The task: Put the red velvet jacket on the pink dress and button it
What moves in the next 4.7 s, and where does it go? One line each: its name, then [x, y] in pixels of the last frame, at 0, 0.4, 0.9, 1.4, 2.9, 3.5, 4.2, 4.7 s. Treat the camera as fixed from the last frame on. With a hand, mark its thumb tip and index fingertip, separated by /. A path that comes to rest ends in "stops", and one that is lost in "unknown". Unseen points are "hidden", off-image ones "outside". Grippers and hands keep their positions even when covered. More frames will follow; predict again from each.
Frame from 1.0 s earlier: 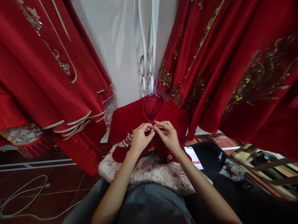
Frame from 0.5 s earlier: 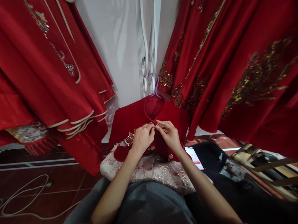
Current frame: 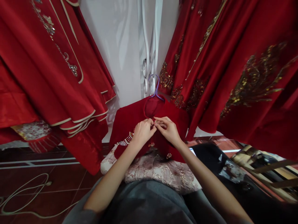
left hand: [154, 126]/[153, 126] [153, 125]/[153, 126] [154, 126]/[155, 126] [154, 139]/[159, 133] [139, 137]/[138, 133] [141, 135]/[139, 131] [137, 133]/[138, 131] [136, 138]/[135, 133]
right hand: [155, 124]/[154, 118] [156, 124]/[154, 118] [156, 125]/[154, 120] [156, 139]/[152, 123] [141, 138]/[144, 130] [142, 134]/[140, 129] [142, 133]/[139, 128] [146, 131]/[144, 130]

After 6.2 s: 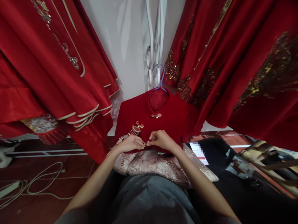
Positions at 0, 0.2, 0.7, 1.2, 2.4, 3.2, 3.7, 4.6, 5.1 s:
left hand: [144, 150]/[144, 146] [146, 148]/[143, 147] [144, 147]/[143, 146] [142, 146]/[143, 144] [146, 146]/[146, 145] [140, 129]/[143, 124] [144, 125]/[144, 128] [159, 117]/[160, 117] [153, 113]/[153, 113]
right hand: [148, 145]/[150, 142] [147, 142]/[147, 141] [149, 142]/[148, 140] [148, 142]/[149, 140] [151, 144]/[151, 141] [161, 148]/[159, 145] [161, 147]/[160, 144] [164, 143]/[163, 138] [157, 110]/[156, 111]

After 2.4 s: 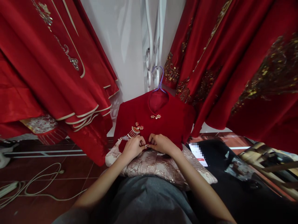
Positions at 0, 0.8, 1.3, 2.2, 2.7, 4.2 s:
red velvet jacket: [154, 124] [153, 123] [153, 123] [155, 125] [154, 125] [128, 124]
pink brocade dress: [155, 165] [155, 165] [155, 165] [155, 165] [155, 165] [155, 154]
left hand: [145, 147]/[145, 146] [139, 130]/[142, 125] [143, 126]/[143, 129] [158, 118]/[159, 119] [152, 114]/[152, 114] [134, 105]/[133, 107]
right hand: [150, 145]/[150, 142] [160, 149]/[158, 146] [160, 148]/[159, 145] [163, 144]/[162, 139] [155, 112]/[155, 112] [188, 108]/[189, 103]

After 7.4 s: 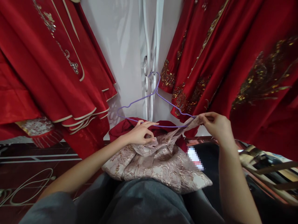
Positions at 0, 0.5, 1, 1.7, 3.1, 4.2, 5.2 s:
red velvet jacket: [124, 128] [124, 128] [124, 128] [124, 128] [118, 122] [139, 110] [152, 109]
pink brocade dress: [155, 161] [156, 160] [154, 159] [152, 156] [152, 156] [151, 154] [152, 169]
left hand: [156, 141]/[154, 142] [166, 137]/[164, 136] [161, 129]/[159, 131] [116, 115]/[116, 117] [124, 109]/[120, 108] [131, 103]/[130, 104] [117, 94]/[117, 95]
right hand: [201, 116]/[200, 117] [183, 101]/[182, 102] [179, 105]/[178, 103] [181, 104]/[181, 105] [180, 105]/[179, 107] [157, 105]/[157, 118] [194, 102]/[186, 97]

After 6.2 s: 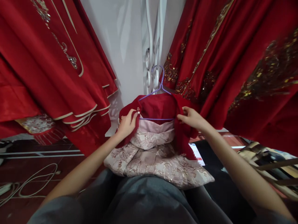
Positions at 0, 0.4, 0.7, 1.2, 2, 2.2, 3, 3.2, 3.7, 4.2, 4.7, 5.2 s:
red velvet jacket: [156, 112] [155, 126] [154, 126] [153, 126] [153, 126] [153, 125] [153, 125] [153, 126] [153, 125] [153, 127] [152, 124] [152, 123]
left hand: [138, 115]/[139, 114] [154, 127]/[154, 127] [152, 127]/[151, 124] [152, 126]/[153, 124] [155, 125]/[157, 125] [155, 125]/[157, 125] [158, 125]/[158, 121] [152, 118]/[161, 123] [151, 120]/[161, 122] [159, 143]/[159, 135] [142, 137]/[142, 131] [142, 123]/[144, 123]
right hand: [175, 116]/[178, 113] [157, 128]/[160, 120] [157, 126]/[163, 119] [158, 124]/[158, 119] [158, 124]/[157, 116] [158, 124]/[157, 116] [164, 128]/[162, 111] [166, 125]/[162, 116] [168, 128]/[167, 122] [162, 132]/[164, 124] [142, 139]/[147, 132] [147, 133]/[150, 129]

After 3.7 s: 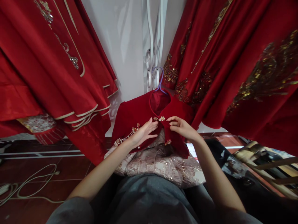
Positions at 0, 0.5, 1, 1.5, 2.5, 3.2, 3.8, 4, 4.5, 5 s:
left hand: [152, 119]/[161, 122] [159, 142]/[160, 134] [143, 136]/[142, 130] [142, 122]/[145, 123] [140, 132]/[139, 127] [141, 131]/[139, 128] [139, 130]/[139, 128] [139, 143]/[137, 140] [137, 150]/[144, 149] [143, 150]/[140, 148]
right hand: [168, 128]/[167, 122] [163, 131]/[164, 123] [143, 139]/[147, 131] [148, 132]/[150, 129] [143, 129]/[146, 128] [142, 128]/[144, 128] [142, 128]/[144, 128] [152, 138]/[151, 137] [150, 149]/[151, 146] [145, 147]/[145, 144]

